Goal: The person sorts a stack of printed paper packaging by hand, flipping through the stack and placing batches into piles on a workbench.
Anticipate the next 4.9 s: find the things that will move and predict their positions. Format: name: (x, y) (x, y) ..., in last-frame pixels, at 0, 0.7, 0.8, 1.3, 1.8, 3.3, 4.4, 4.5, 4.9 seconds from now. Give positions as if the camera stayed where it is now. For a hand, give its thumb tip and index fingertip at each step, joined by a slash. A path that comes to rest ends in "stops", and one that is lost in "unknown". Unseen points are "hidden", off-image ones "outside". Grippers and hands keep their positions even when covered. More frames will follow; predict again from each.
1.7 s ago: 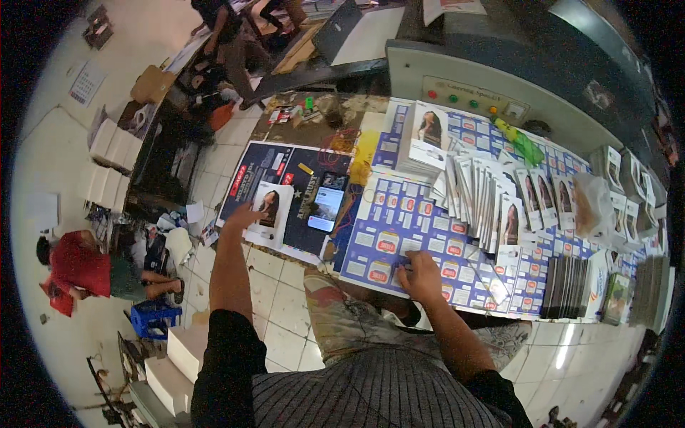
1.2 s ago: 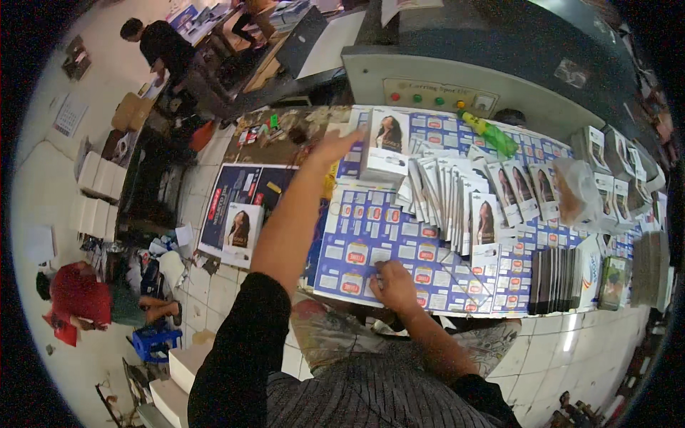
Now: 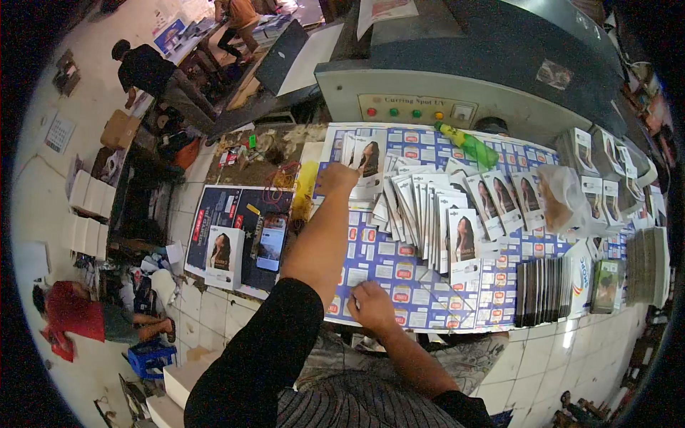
stack of printed paper packaging: (366, 165) (376, 167) (381, 168) (378, 168) (331, 262) (366, 290) (282, 385) (277, 411) outside
left hand: (363, 170)/(337, 168) (373, 172)/(352, 167) (378, 174)/(361, 168) (371, 171)/(360, 160) (346, 224)/(347, 202) (370, 291)/(350, 255) (338, 308)/(359, 292) (328, 314)/(359, 297) (333, 316)/(363, 295)
right hand: (354, 296)/(356, 290) (356, 295)/(358, 292) (358, 296)/(360, 291) (354, 295)/(356, 290) (398, 255)/(389, 244) (380, 292)/(386, 266) (325, 388)/(352, 339) (321, 401)/(352, 318) (314, 416)/(356, 314)

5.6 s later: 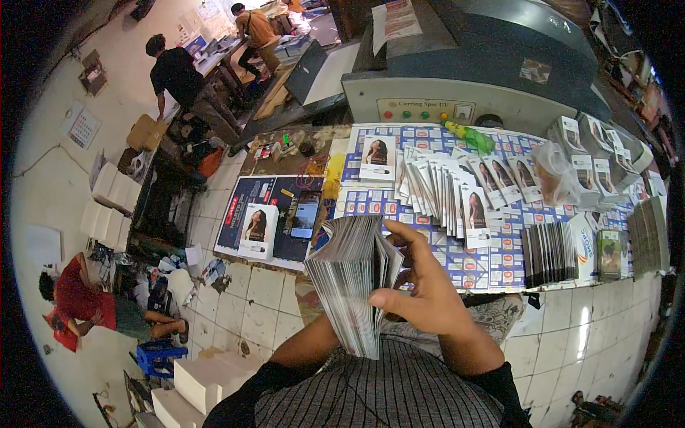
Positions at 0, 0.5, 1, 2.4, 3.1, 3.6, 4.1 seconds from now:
stack of printed paper packaging: (352, 276) (357, 277) (361, 276) stops
left hand: (368, 251)/(389, 237) (375, 262)/(397, 256) (382, 269)/(398, 263) (377, 257)/(396, 242) (375, 256)/(397, 240) (376, 253)/(399, 236) (370, 253)/(392, 228)
right hand: (367, 299)/(390, 221) (364, 309)/(396, 257) (363, 311)/(398, 259) (376, 294)/(401, 259) (367, 307)/(400, 259) (371, 299)/(404, 258) (378, 285)/(402, 255)

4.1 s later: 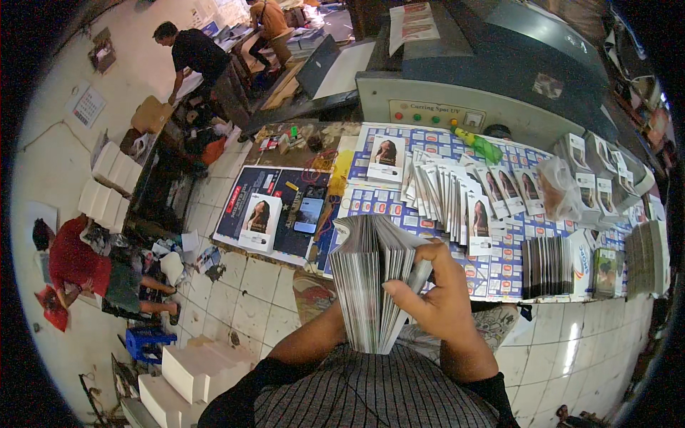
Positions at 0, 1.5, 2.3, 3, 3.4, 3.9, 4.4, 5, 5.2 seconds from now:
stack of printed paper packaging: (374, 275) (383, 224) (383, 227) (383, 227) (383, 227) (383, 227) (383, 227) (389, 229) (402, 242)
small batch of printed paper packaging: hidden (449, 276) (248, 219) (263, 221) (259, 218) stops
left hand: (380, 254)/(403, 231) (381, 218)/(364, 217) (239, 216)/(241, 211) (254, 216)/(243, 208) (276, 228)/(246, 198) (275, 228)/(244, 200) (357, 225)/(347, 222) (379, 237)/(374, 236) (379, 179)/(371, 186)
right hand: (387, 287)/(413, 258) (462, 269)/(458, 254) (387, 265)/(386, 255) (417, 300)/(416, 294) (421, 302)/(419, 296) (424, 300)/(422, 296) (408, 250)/(411, 247) (393, 232)/(409, 226) (408, 246)/(421, 232)

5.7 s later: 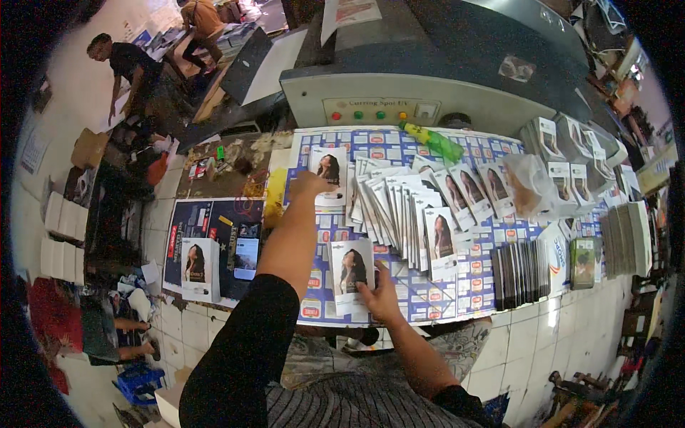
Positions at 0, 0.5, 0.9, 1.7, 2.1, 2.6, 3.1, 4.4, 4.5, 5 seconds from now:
stack of printed paper packaging: (353, 276) (359, 276) (351, 273) (369, 283) (355, 275) (357, 279) (352, 291) (365, 280) (360, 281) (351, 279)
short stack of printed paper packaging: (329, 175) (341, 173) (285, 166) (342, 280) hidden hidden hidden hidden hidden hidden
left hand: (332, 188)/(306, 174) (337, 176)/(312, 172) (288, 169)/(272, 161) (333, 275)/(332, 258) (350, 298)/(326, 257) (354, 303)/(328, 263) (349, 294)/(340, 271) (325, 205)/(302, 184) (320, 205)/(295, 189) (346, 280)/(340, 266)
right hand: (361, 281)/(378, 260) (362, 281)/(378, 260) (356, 277)/(372, 254) (373, 286)/(379, 262) (361, 296)/(376, 252) (363, 296)/(369, 267) (364, 293)/(362, 275) (369, 286)/(374, 276) (369, 286)/(374, 276) (362, 280)/(362, 263)

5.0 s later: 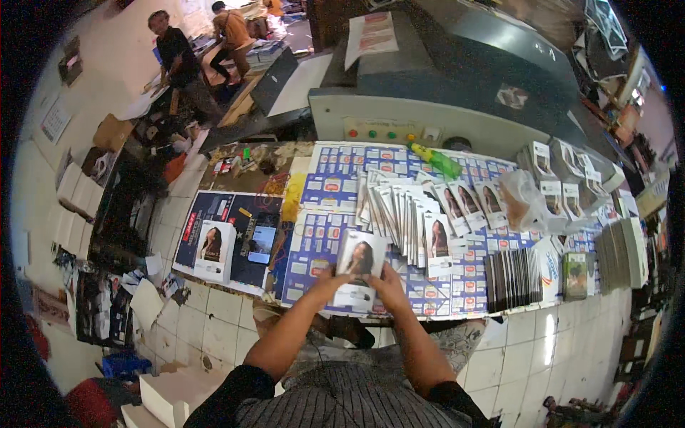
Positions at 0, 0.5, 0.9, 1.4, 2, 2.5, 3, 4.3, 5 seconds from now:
stack of printed paper packaging: (359, 270) (332, 180) (321, 182) (331, 176) stops
loose bunch of printed paper packaging: (405, 219) (405, 219) (405, 219) (417, 225) (395, 213) (368, 260) (333, 281) (363, 260) (367, 269)
left hand: (354, 271)/(349, 262) (324, 180)/(326, 183) (314, 177)/(297, 177) (385, 194)/(359, 199) (405, 214)/(376, 202) (368, 252)/(361, 241) (329, 276)/(326, 269) (363, 300)/(340, 244) (368, 300)/(343, 251)
right hand: (368, 273)/(369, 260) (357, 291)/(363, 282) (352, 291)/(357, 280) (420, 252)/(443, 236) (391, 236)/(407, 222) (405, 236)/(422, 221) (379, 250)/(395, 245) (361, 291)/(371, 254) (370, 290)/(373, 264)

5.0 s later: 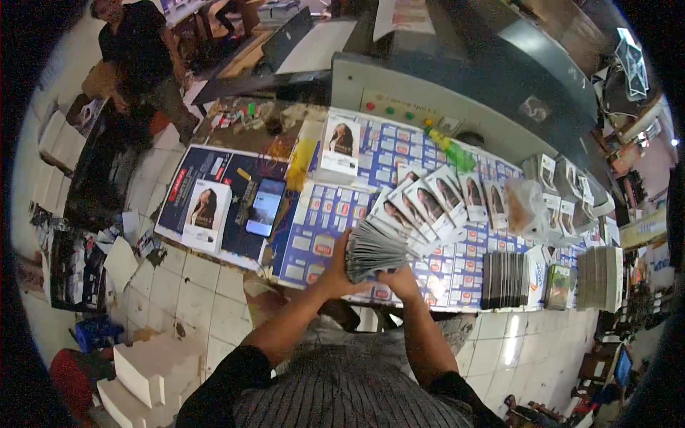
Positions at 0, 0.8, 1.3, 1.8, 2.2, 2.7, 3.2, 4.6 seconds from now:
left hand: (373, 283)/(351, 227) (372, 281)/(363, 237) (365, 266)/(366, 230) (361, 255)/(368, 207) (346, 265)/(357, 232) (350, 276)/(360, 227) (365, 269)/(364, 234) (375, 284)/(359, 238)
right hand: (376, 271)/(380, 244) (355, 272)/(381, 219) (413, 239)/(421, 221) (366, 268)/(386, 230) (377, 285)/(395, 241) (360, 292)/(370, 257) (391, 277)/(422, 250) (383, 282)/(386, 266)

